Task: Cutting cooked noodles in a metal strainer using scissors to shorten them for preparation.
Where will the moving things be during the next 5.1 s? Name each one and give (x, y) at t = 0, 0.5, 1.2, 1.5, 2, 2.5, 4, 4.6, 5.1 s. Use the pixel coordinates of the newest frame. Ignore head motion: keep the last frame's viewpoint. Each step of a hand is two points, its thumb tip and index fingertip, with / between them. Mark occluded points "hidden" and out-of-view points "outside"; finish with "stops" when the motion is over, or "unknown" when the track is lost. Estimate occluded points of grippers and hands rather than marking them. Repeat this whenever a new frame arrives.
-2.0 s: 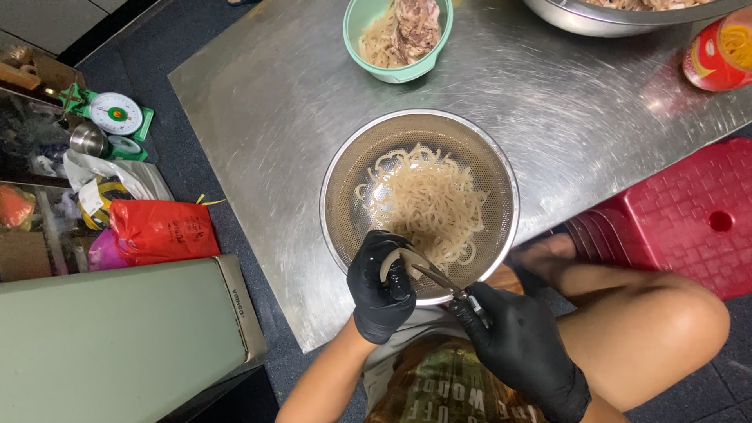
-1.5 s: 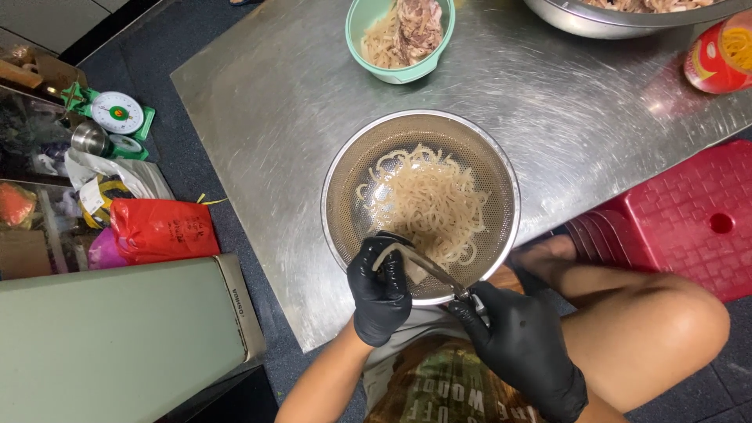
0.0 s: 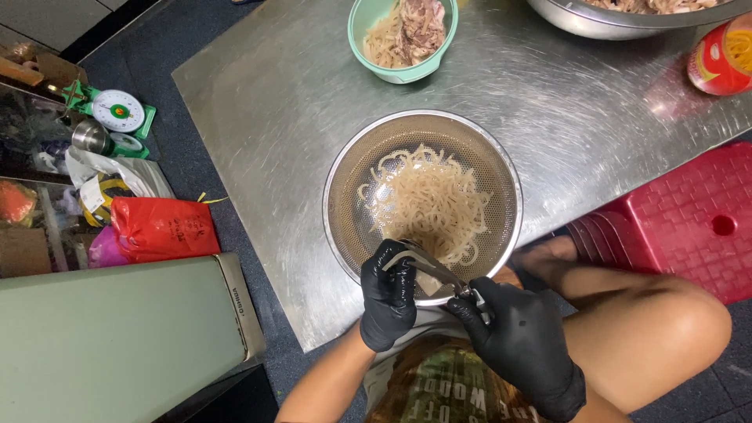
pale flat piece of noodle sheet or skin: (416, 266) (422, 271) (419, 263) (397, 253) (399, 255) (405, 259) (424, 272) (400, 259) (401, 263)
left hand: (406, 260)/(427, 262) (418, 258)/(440, 270) (410, 253)/(426, 260) (396, 254)/(410, 250) (397, 252)/(413, 254) (394, 255)/(417, 257) (424, 268)/(439, 289) (398, 258)/(415, 257) (405, 256)/(418, 256)
right hand: (452, 301)/(472, 306) (452, 296)/(473, 304) (460, 289)/(475, 298) (459, 300)/(479, 313) (455, 301)/(475, 311) (451, 301)/(475, 311) (454, 298)/(468, 299) (470, 299)/(470, 295) (461, 302)/(465, 297)

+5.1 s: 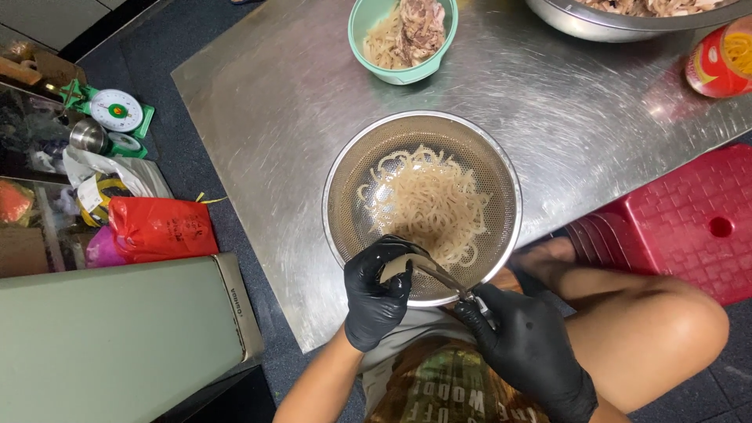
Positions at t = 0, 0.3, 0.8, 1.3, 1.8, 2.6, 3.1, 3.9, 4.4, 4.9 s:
pale flat piece of noodle sheet or skin: (401, 263) (397, 260) (406, 263) (410, 261) (413, 264) (426, 280) (395, 263) (395, 260) (399, 263) (403, 264)
left hand: (405, 256)/(418, 256) (401, 258)/(410, 251) (408, 260)/(427, 267) (401, 255)/(418, 260) (403, 258)/(415, 253) (424, 274)/(439, 300) (401, 259)/(416, 259) (391, 257)/(412, 270) (397, 261)/(414, 265) (398, 262)/(425, 283)
right hand: (461, 302)/(465, 297) (461, 304)/(466, 298) (455, 303)/(475, 313) (457, 304)/(464, 292) (458, 305)/(464, 290) (455, 305)/(467, 305) (467, 311)/(474, 318) (462, 312)/(468, 314) (460, 312)/(480, 325) (461, 309)/(477, 323)

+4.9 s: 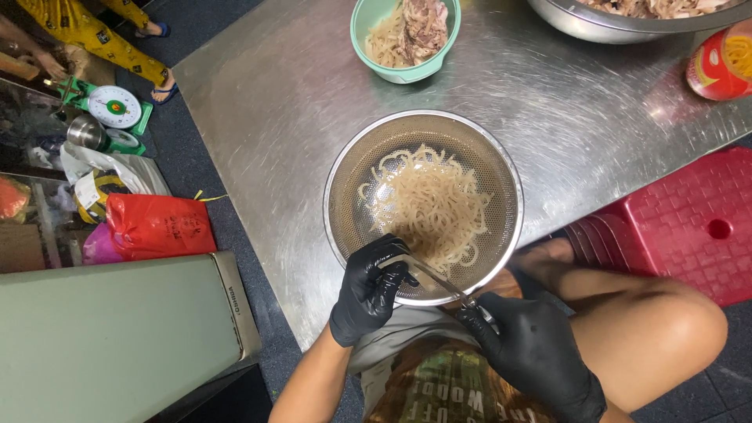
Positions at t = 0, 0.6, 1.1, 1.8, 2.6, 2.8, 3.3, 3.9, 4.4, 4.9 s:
metal kitchen scissors: (468, 301) (465, 300) (467, 300) (463, 297) (481, 290) (491, 294) (460, 283) (479, 274) (459, 301) (466, 299)
pale flat piece of noodle sheet or skin: (407, 263) (411, 266) (416, 270) (432, 284) (394, 262) (412, 283) (424, 264) (388, 258) (416, 262) (429, 248)
left hand: (402, 261)/(429, 282) (405, 260)/(413, 282) (410, 261)/(419, 281) (420, 273)/(438, 291) (402, 259)/(425, 264) (400, 271)/(411, 252) (399, 277)/(414, 270) (389, 261)/(379, 251) (418, 264)/(410, 254) (428, 267)/(420, 260)
right hand: (463, 309)/(480, 323) (464, 313)/(477, 318) (464, 310)/(478, 322) (461, 307)/(467, 306) (481, 306)/(478, 317) (468, 320)/(454, 310) (427, 285)/(434, 282) (456, 299)/(454, 293) (449, 319)/(447, 313) (455, 314)/(458, 321)

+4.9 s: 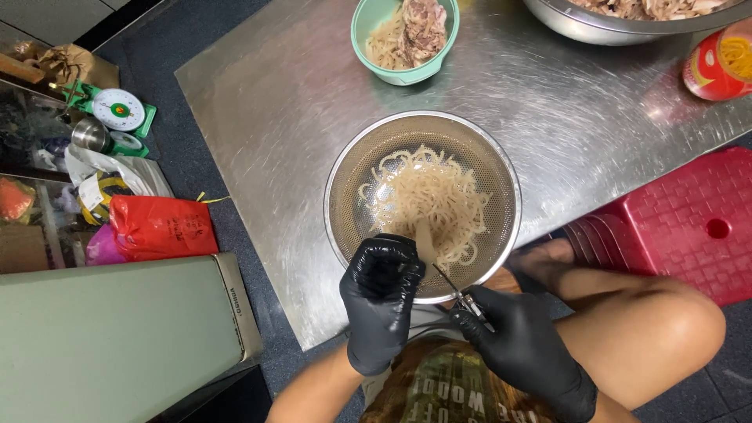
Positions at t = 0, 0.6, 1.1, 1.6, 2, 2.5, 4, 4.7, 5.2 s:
pale flat piece of noodle sheet or skin: (424, 244) (413, 242) (415, 245) (413, 243) (411, 243) (407, 246) (419, 254) (408, 256) (402, 256)
left hand: (423, 263)/(415, 256) (418, 261)/(399, 263) (419, 259)/(404, 266) (417, 264)/(409, 268) (411, 258)/(399, 234) (405, 252)/(398, 254) (424, 265)/(420, 268) (402, 257)/(397, 252) (395, 251)/(385, 240)
right hand: (450, 310)/(454, 318) (448, 309)/(467, 326) (446, 310)/(463, 325) (448, 309)/(457, 318) (445, 305)/(450, 303) (444, 307)/(445, 295) (453, 301)/(456, 303) (454, 317)/(440, 307) (451, 318)/(465, 336)

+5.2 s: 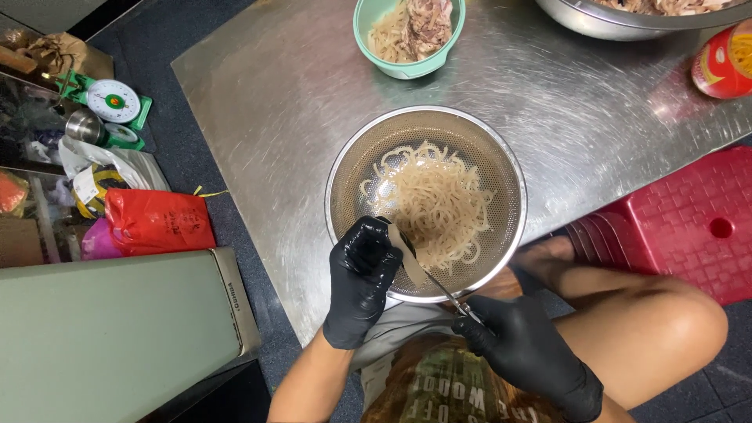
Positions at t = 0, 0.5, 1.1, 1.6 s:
left hand: (399, 249)/(390, 238) (397, 257)/(395, 246) (422, 266)/(415, 257) (422, 269)/(421, 265)
right hand: (455, 318)/(469, 335) (454, 319)/(460, 325) (452, 305)/(462, 306) (450, 312)/(454, 290)

